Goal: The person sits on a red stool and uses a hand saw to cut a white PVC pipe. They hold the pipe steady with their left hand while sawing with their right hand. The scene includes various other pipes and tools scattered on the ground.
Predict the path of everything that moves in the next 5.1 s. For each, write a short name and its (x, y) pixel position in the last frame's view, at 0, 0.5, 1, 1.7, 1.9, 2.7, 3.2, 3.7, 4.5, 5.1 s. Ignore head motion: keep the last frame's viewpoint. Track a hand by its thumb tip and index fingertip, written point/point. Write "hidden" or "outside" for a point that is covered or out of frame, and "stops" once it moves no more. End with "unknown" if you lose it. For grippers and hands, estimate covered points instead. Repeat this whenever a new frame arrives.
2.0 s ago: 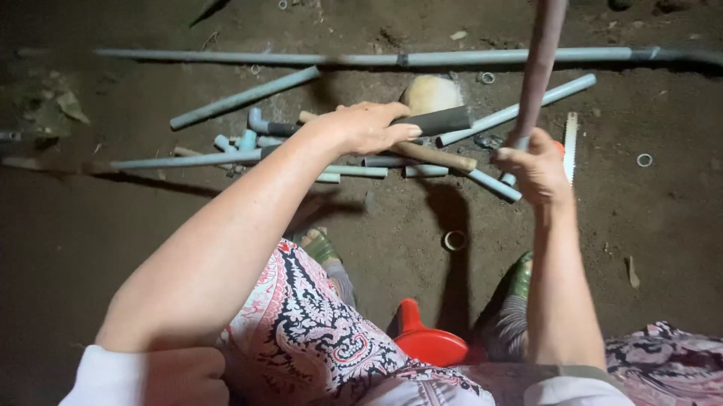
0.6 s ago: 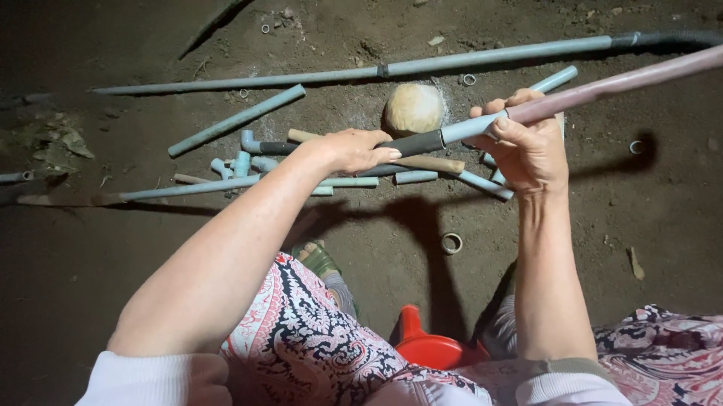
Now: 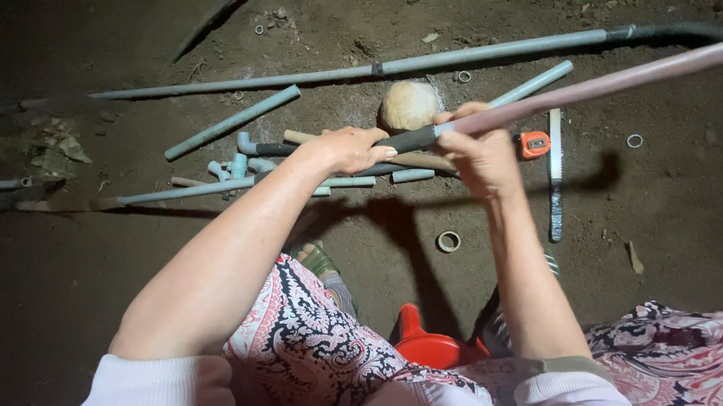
pink pipe with blue elbow: (599, 87) (589, 86) (571, 108) (465, 146) (524, 152) (534, 134) (534, 134) (534, 134) (542, 140) (547, 125)
long black and blue joined pipe: (265, 179) (262, 176) (272, 176) (290, 176) (314, 175) (303, 170) (303, 170) (303, 170) (317, 161) (324, 146)
left hand: (393, 149)/(388, 139) (391, 144)/(387, 135) (405, 147)/(404, 123) (416, 181)/(418, 163) (440, 175)/(439, 169) (350, 213)/(358, 175) (393, 220)/(399, 174) (444, 160)/(459, 129) (385, 177)/(393, 155) (374, 160)/(384, 157)
right hand: (439, 135)/(459, 115) (484, 100)/(481, 109) (470, 112)/(463, 120) (381, 172)/(381, 159) (295, 203)/(291, 188) (593, 146)/(592, 131) (560, 149)/(561, 132) (657, 110)/(667, 97) (551, 195)/(571, 189) (559, 199)/(572, 189)

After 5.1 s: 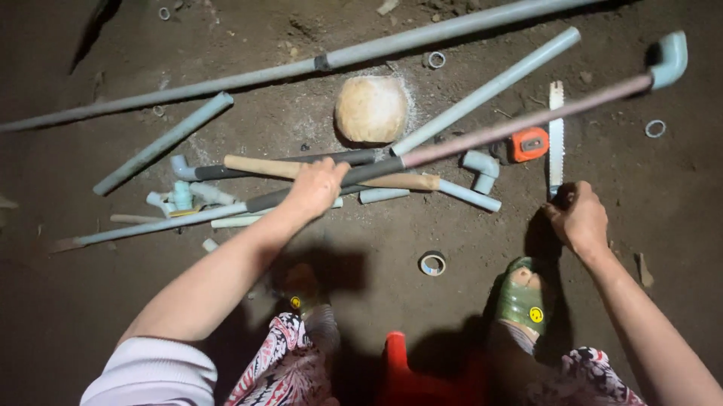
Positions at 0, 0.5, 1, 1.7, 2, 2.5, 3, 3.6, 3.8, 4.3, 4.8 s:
pink pipe with blue elbow: (537, 118) (537, 131) (534, 142) (533, 159) stops
long black and blue joined pipe: (249, 205) (240, 210) (227, 214) (201, 218) stops
hand saw: (556, 156) (582, 193) (661, 256) (516, 170) (515, 164) (507, 175) (511, 181) (506, 181) (506, 184) stops
tan pipe: (299, 170) (299, 170) (299, 170) (303, 181) (325, 152) (337, 166) (328, 163) (365, 177) stops
black pipe with blue elbow: (288, 162) (288, 162) (288, 162) (288, 162) (288, 162) (288, 162) (288, 162) (279, 167) (275, 173) (278, 179) (263, 194)
left hand: (328, 182)/(340, 175) (320, 192)/(330, 180) (338, 181)/(335, 175) (320, 187)/(316, 183) (314, 172)/(316, 164) (340, 187)/(336, 178) (327, 181)/(319, 161) (279, 184)/(294, 156) (297, 187)/(292, 168) (296, 197)/(300, 173) (303, 208)/(298, 182)
right hand: (549, 207)/(566, 193) (588, 229)/(588, 222) (659, 222)/(668, 243) (514, 216)/(525, 197) (508, 213)/(521, 200) (503, 222)/(509, 211) (505, 225)/(514, 216) (500, 227)/(506, 220) stops

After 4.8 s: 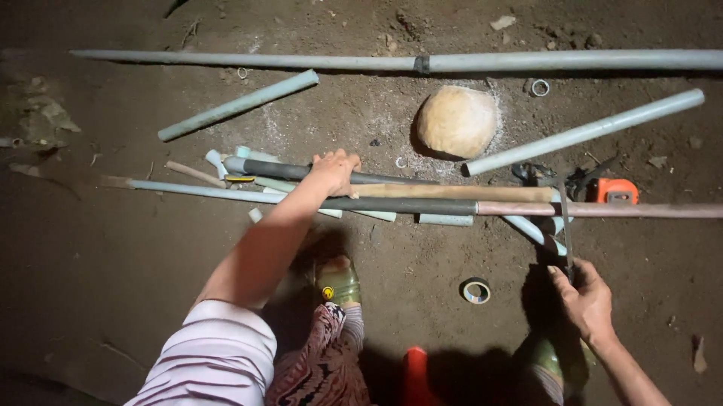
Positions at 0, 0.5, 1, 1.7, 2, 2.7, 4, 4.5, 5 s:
pink pipe with blue elbow: (610, 210) (610, 210) (610, 210) (610, 210) (610, 210) (610, 210) (569, 218) (610, 177) (631, 209)
long black and blue joined pipe: (277, 198) (277, 198) (277, 198) (277, 198) (277, 198) (277, 198) (278, 192) (330, 148) (323, 172)
hand saw: (566, 231) (572, 238) (584, 245) (567, 240) (560, 222) (596, 219) (602, 179) (607, 175) (613, 170)
stained blue-green pipe: (238, 106) (241, 108) (256, 123) (314, 149) stops
left hand: (359, 199)/(358, 172) (313, 110)/(297, 87) (324, 125)/(313, 112) (478, 181)/(483, 157) (520, 176)/(521, 168) (369, 214)/(370, 197) (264, 182)/(263, 189) (310, 154)/(312, 159) (322, 225)/(310, 213)
right hand: (553, 270)/(561, 263) (566, 287)/(573, 283) (570, 295)/(578, 287) (574, 264)/(591, 252) (563, 256)/(584, 239) (590, 275)/(606, 263) (615, 229)/(612, 227) unknown

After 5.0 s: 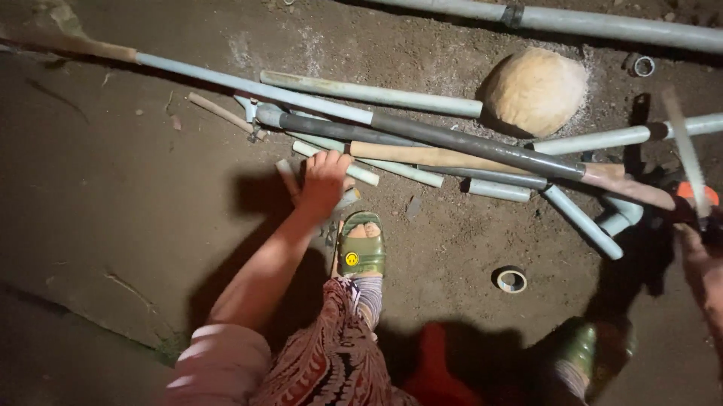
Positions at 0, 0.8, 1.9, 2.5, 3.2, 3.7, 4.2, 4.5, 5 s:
hand saw: (691, 169) (574, 216) outside (575, 173) (553, 156) (548, 155) (558, 153) (560, 137) (564, 128)
short white PVC pipe: (336, 165) (395, 188) (380, 190) (453, 114) (475, 97) (475, 95) (492, 105) stops
left hand: (354, 183)/(345, 168) (404, 188)/(409, 178) (464, 197)/(454, 112) (500, 122)/(507, 98) (518, 108)/(518, 94) (502, 109)/(490, 90) (546, 107)/(505, 108) (543, 109)/(491, 108) (543, 108)/(495, 106)
right hand: (679, 224)/(699, 205) (581, 269)/(592, 252) outside (544, 237)/(563, 217) (551, 198)/(551, 179) (548, 202)/(550, 181) (555, 208)/(555, 189) (565, 190)/(567, 172) (560, 183)/(560, 160)

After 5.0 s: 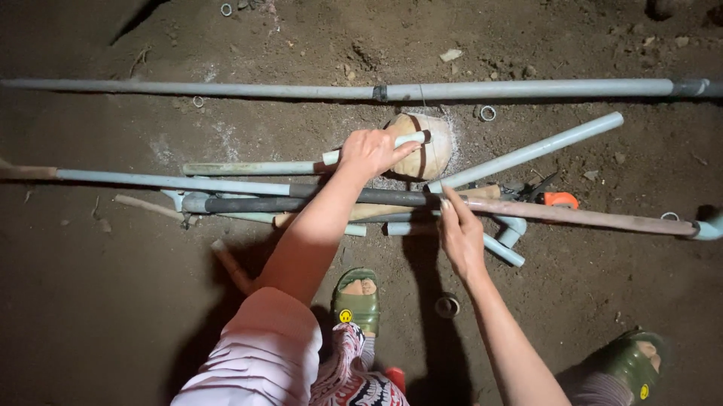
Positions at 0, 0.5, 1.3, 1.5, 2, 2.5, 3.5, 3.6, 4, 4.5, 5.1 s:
hand saw: (436, 158) (434, 145) (440, 172) (435, 149) (436, 155) (439, 171) (439, 168) (444, 171) (439, 163) (436, 151) (439, 165)
right hand: (446, 201)/(443, 183) (443, 176)/(440, 159) (450, 224)/(449, 204) (443, 185)/(443, 166) (447, 202)/(446, 182) (452, 221)/(450, 201) (451, 214)/(451, 195) (455, 219)/(454, 199) (448, 206)/(444, 185) (447, 186)/(443, 166) (450, 207)/(446, 187)

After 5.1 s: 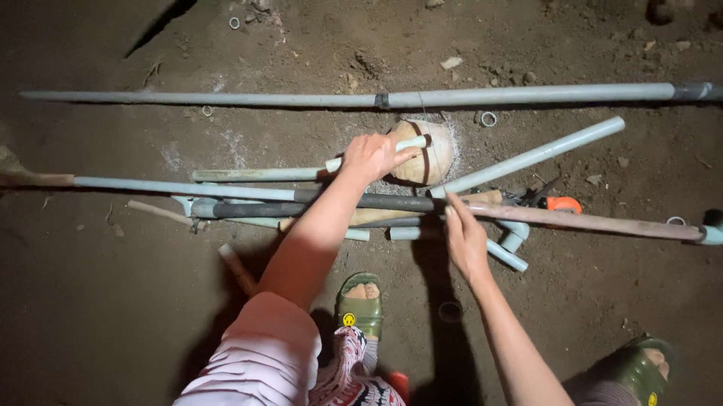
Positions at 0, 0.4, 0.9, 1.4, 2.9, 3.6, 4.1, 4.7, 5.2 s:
hand saw: (438, 169) (433, 144) (434, 146) (436, 155) (445, 176) (437, 147) (433, 142) (437, 155) (439, 161)
right hand: (449, 210)/(446, 191) (444, 178)/(442, 159) (444, 182)/(441, 163) (442, 187)/(441, 167) (460, 222)/(458, 204) (453, 191)/(448, 174) (443, 180)/(442, 161) (450, 196)/(447, 179) (453, 209)/(451, 191)

